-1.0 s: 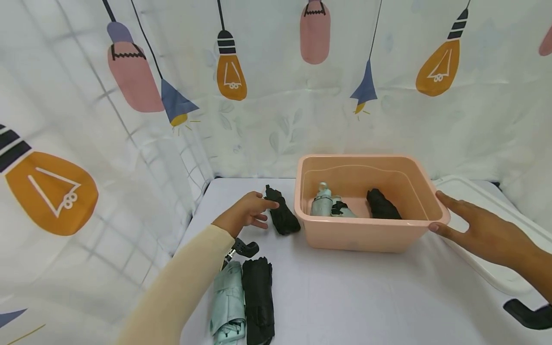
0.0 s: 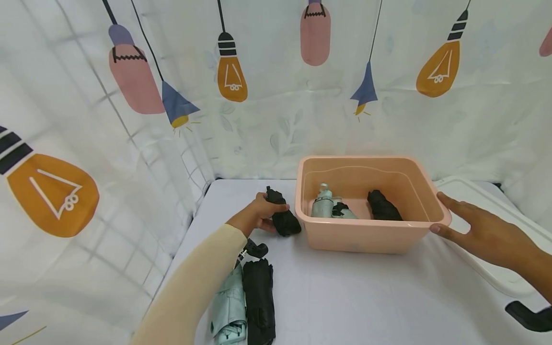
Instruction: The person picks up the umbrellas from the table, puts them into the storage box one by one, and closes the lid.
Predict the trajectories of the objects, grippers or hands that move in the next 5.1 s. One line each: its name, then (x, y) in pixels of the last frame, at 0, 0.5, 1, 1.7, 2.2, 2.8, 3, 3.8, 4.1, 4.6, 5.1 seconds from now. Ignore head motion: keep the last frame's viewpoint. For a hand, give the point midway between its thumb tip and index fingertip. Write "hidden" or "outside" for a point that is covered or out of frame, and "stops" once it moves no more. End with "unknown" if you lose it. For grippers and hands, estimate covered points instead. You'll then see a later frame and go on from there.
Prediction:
black folded umbrella: (282, 214) (278, 214) (277, 214) (272, 195) (270, 181) (282, 176) (291, 177) (349, 203) stops
left hand: (269, 201) (264, 207) (262, 205) (255, 186) (253, 171) (266, 165) (275, 166) (278, 173) (265, 187) (247, 203) (233, 224)

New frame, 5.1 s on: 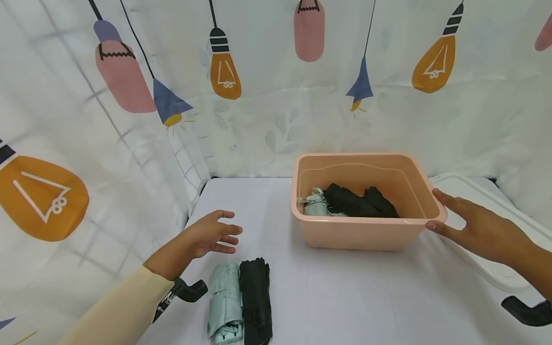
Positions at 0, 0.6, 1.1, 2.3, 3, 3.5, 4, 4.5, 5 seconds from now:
mint green folded umbrella: (225, 304) (225, 304) (225, 304) (224, 293) (224, 269) stops
black folded umbrella with wrist strap: (256, 302) (256, 302) (256, 302) (256, 302) (256, 302) (256, 302) (255, 302) (256, 301) (257, 286)
left hand: (228, 224) (216, 244) (214, 262) (212, 260) (216, 236) (244, 270) (239, 267) (244, 266) (246, 251)

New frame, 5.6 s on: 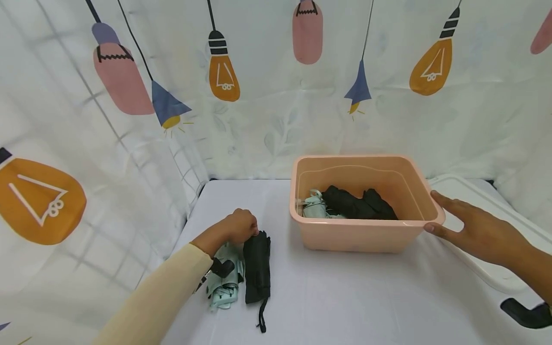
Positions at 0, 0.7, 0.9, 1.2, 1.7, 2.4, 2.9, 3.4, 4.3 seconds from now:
mint green folded umbrella: (225, 273) (225, 273) (225, 273) (225, 273) (224, 271) (225, 270) (227, 269) (224, 263) (235, 221)
left hand: (247, 234) (228, 232) (218, 238) (207, 245) (208, 254) (216, 257) (217, 260) (211, 253) (220, 207)

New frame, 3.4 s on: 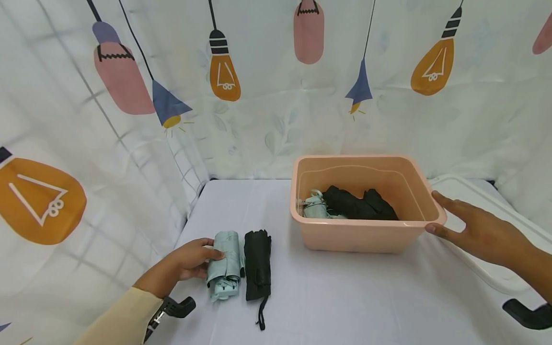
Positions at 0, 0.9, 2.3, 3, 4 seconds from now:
mint green folded umbrella: (224, 264) (236, 221) (273, 189) (290, 186) (319, 205)
left hand: (211, 253) (221, 207) (258, 174) (276, 173) (267, 190)

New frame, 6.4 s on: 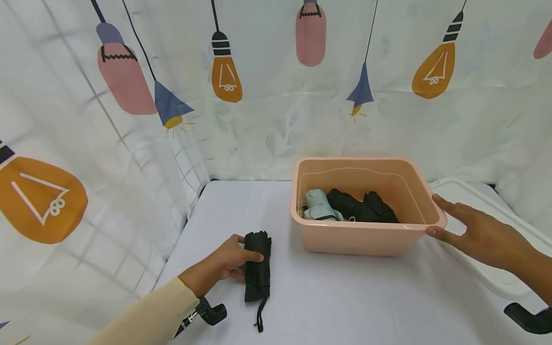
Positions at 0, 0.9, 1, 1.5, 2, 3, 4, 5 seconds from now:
black folded umbrella with wrist strap: (257, 265) (257, 256) (257, 251) (257, 229) (262, 210) (287, 185) (336, 202) (336, 202)
left hand: (244, 252) (245, 242) (245, 237) (244, 213) (246, 193) (271, 170) (279, 174) (287, 232)

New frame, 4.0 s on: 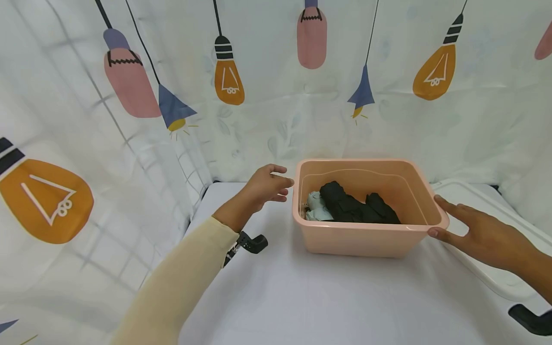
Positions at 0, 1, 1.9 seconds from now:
left hand: (281, 176) (289, 233) (288, 230)

